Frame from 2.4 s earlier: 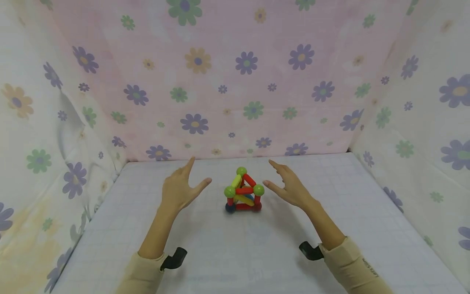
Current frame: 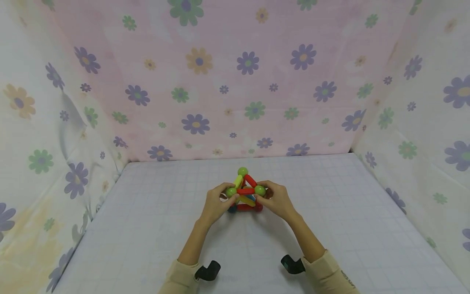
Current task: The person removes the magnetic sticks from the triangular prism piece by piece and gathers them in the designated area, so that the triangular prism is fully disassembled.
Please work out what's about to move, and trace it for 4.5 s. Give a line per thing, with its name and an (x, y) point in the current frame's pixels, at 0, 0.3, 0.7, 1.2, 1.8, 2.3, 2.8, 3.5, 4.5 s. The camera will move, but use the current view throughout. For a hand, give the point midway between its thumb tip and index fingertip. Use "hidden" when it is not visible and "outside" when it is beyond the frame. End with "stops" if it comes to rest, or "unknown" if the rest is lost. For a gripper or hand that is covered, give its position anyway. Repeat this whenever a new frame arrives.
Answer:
green magnetic ball: (260, 190) (260, 190) (257, 191) (256, 192) (257, 190) (259, 190) (260, 189) (260, 188) (271, 180)
left hand: (242, 192) (242, 193) (247, 196) stops
right hand: (261, 192) (260, 192) (257, 193) (257, 193) (258, 192) (260, 192) (262, 190) (262, 190) (270, 180)

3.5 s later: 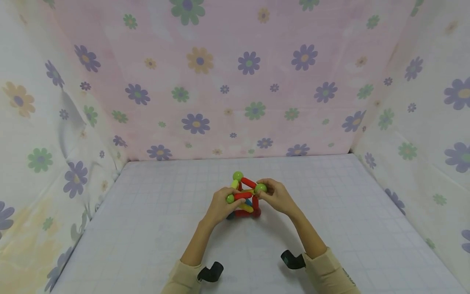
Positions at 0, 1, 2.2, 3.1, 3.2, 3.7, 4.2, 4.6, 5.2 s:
green magnetic ball: (261, 189) (272, 181) (260, 173) stops
right hand: (262, 190) (270, 180) (264, 173) (266, 174) (268, 174) (268, 175) (263, 184) (256, 194) (252, 196)

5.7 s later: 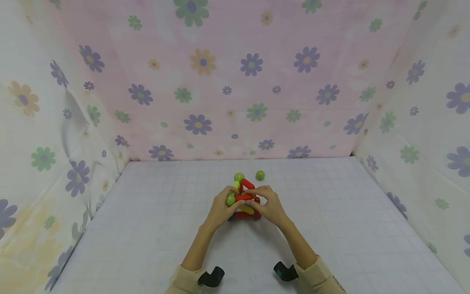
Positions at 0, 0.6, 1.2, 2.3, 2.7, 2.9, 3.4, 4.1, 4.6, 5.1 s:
red magnetic stick: (244, 198) (244, 198) (245, 198) (249, 198) (266, 190) (276, 186) (290, 178) (287, 175) stops
left hand: (246, 199) (237, 198) stops
right hand: (250, 199) (250, 199) (249, 200) (254, 201) (271, 192) (282, 188) (296, 180) stops

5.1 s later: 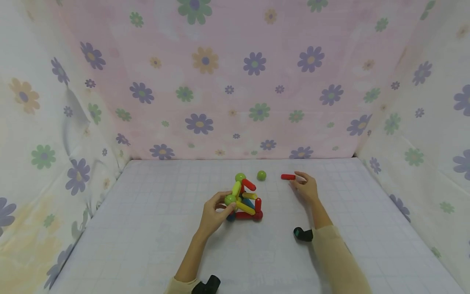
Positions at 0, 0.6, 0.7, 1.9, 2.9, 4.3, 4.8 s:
colorful magnetic stick-and-ball structure: (243, 203) (243, 202) (244, 202) (244, 204) (242, 212) stops
red magnetic stick: (249, 185) (249, 185) (249, 185) (250, 185) (244, 190) (255, 184) (281, 182)
left hand: (238, 200) (238, 200) (238, 199) (241, 203) (237, 188) stops
right hand: (298, 177) (293, 178) (287, 180) (253, 188) (248, 192) (259, 186) (286, 183)

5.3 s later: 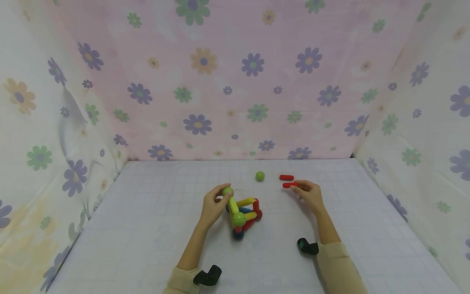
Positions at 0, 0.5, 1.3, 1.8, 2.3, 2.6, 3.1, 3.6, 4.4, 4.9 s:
right hand: (298, 185) (299, 183) (298, 181) (300, 181) (283, 185) (268, 191) (256, 205) (250, 213) (248, 222) (256, 206)

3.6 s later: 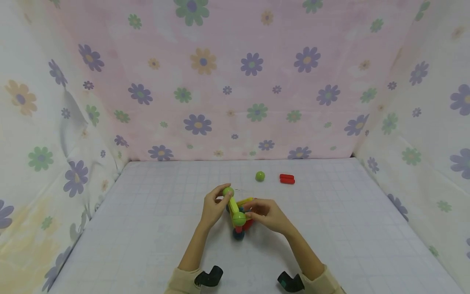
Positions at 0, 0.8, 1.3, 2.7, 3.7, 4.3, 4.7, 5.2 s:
colorful magnetic stick-and-ball structure: (240, 212) (240, 212) (241, 210) (242, 211) (242, 209) (240, 207) (239, 207) (235, 202)
left hand: (235, 189) (235, 189) (235, 187) (236, 187) (236, 188) (227, 196) (235, 202) (236, 208)
right hand: (250, 213) (248, 221) (255, 205) (262, 202) (275, 205) (272, 206) stops

